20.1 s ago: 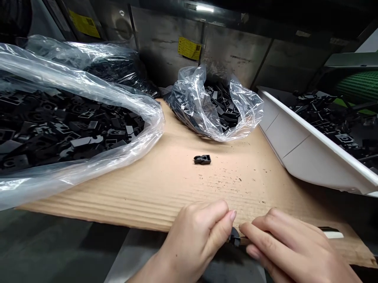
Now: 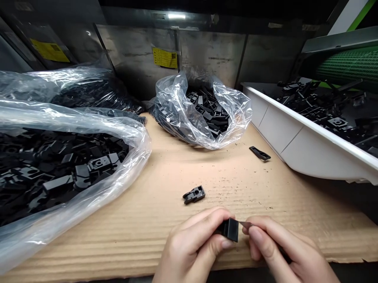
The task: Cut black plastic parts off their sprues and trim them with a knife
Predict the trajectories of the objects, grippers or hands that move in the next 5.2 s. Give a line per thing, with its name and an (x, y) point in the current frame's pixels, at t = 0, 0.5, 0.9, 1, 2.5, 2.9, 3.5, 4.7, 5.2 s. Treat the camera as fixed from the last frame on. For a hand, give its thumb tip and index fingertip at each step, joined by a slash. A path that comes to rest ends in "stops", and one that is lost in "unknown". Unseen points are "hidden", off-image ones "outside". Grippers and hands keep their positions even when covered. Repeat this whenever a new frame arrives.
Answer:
small trimming knife: hidden hidden (263, 218) (263, 219) hidden hidden (256, 255) hidden hidden
black plastic clip: (228, 229) (228, 226) (234, 256) (232, 253) (229, 234) (230, 235) (234, 245) (239, 256) (238, 263)
left hand: (229, 237)/(243, 225) (226, 232)/(238, 216) (241, 270)/(248, 251) (239, 260)/(247, 246) (231, 238)/(240, 228) (230, 239)/(242, 231) (233, 247)/(251, 248) (230, 259)/(253, 253) (236, 266)/(258, 265)

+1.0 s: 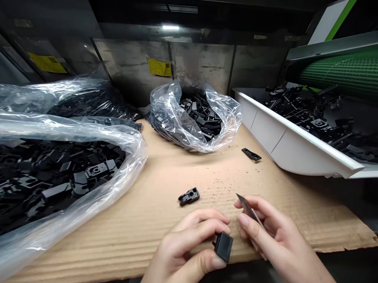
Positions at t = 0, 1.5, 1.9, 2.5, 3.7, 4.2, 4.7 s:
small trimming knife: (252, 215) hidden hidden (244, 248) hidden hidden (249, 240)
black plastic clip: (222, 246) (221, 231) (221, 231) (224, 240) (228, 249) (227, 255) (219, 227)
left hand: (228, 252)/(235, 240) (222, 234)/(231, 224) (222, 235)/(232, 227) (224, 242)/(239, 241) (222, 253)/(240, 244) (226, 258)/(243, 254) (212, 224)/(230, 223)

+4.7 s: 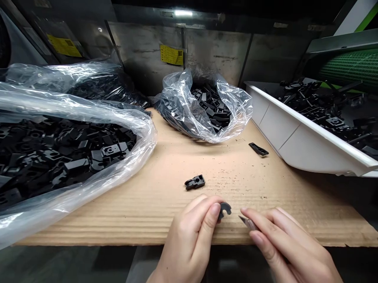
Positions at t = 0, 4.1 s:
black plastic clip: (223, 210) (150, 172)
left hand: (216, 206)/(233, 207) (148, 178)/(157, 163)

